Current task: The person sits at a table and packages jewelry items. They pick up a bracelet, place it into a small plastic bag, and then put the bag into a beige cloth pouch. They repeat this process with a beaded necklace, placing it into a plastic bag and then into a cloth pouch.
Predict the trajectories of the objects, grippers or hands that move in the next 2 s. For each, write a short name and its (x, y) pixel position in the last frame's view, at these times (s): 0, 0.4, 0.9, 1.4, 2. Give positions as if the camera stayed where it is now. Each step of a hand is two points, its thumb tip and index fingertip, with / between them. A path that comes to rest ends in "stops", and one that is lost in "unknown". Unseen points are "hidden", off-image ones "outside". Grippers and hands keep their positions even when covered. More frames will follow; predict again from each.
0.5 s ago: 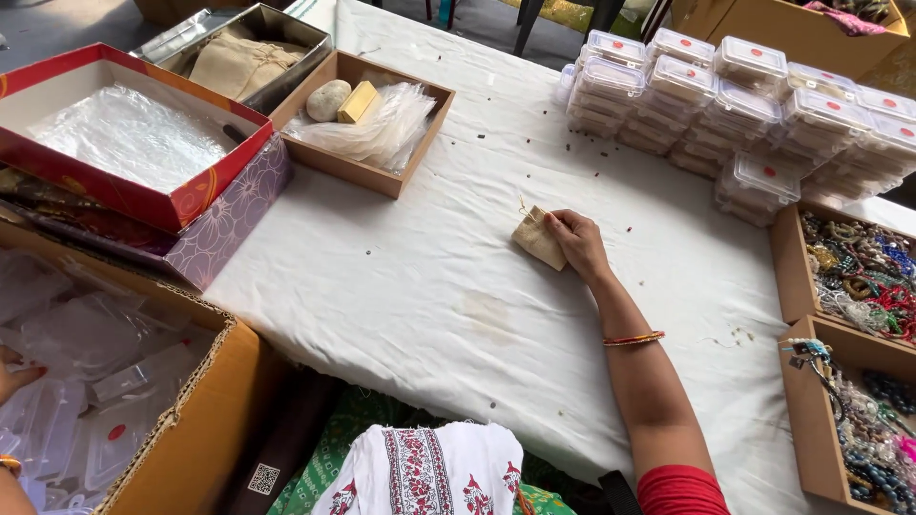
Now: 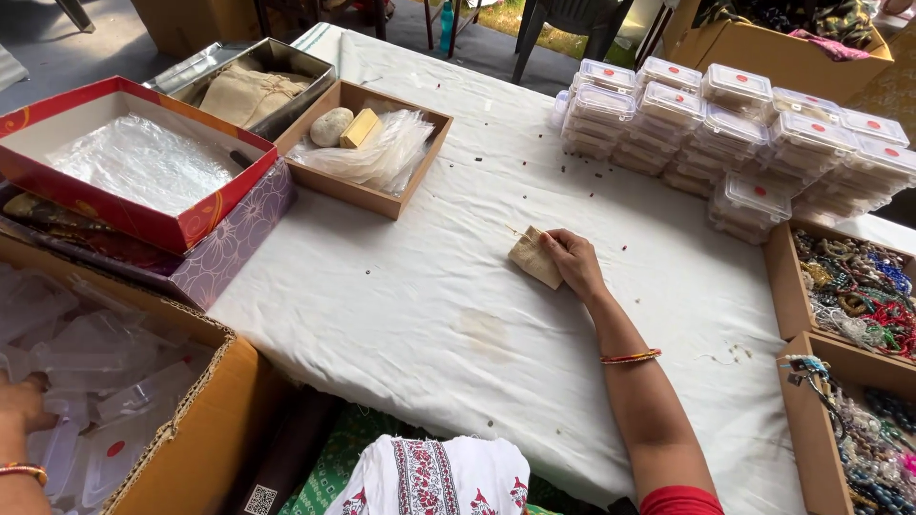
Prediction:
beige cloth pouch: (535, 257) (540, 257) (592, 235) (594, 227) (580, 226)
small clear plastic box: hidden hidden (527, 227) (517, 241) (527, 250)
right hand: (544, 237)/(541, 238) (547, 235)/(545, 236) (613, 228)/(617, 228) (613, 227)/(617, 229) (581, 232)/(576, 224)

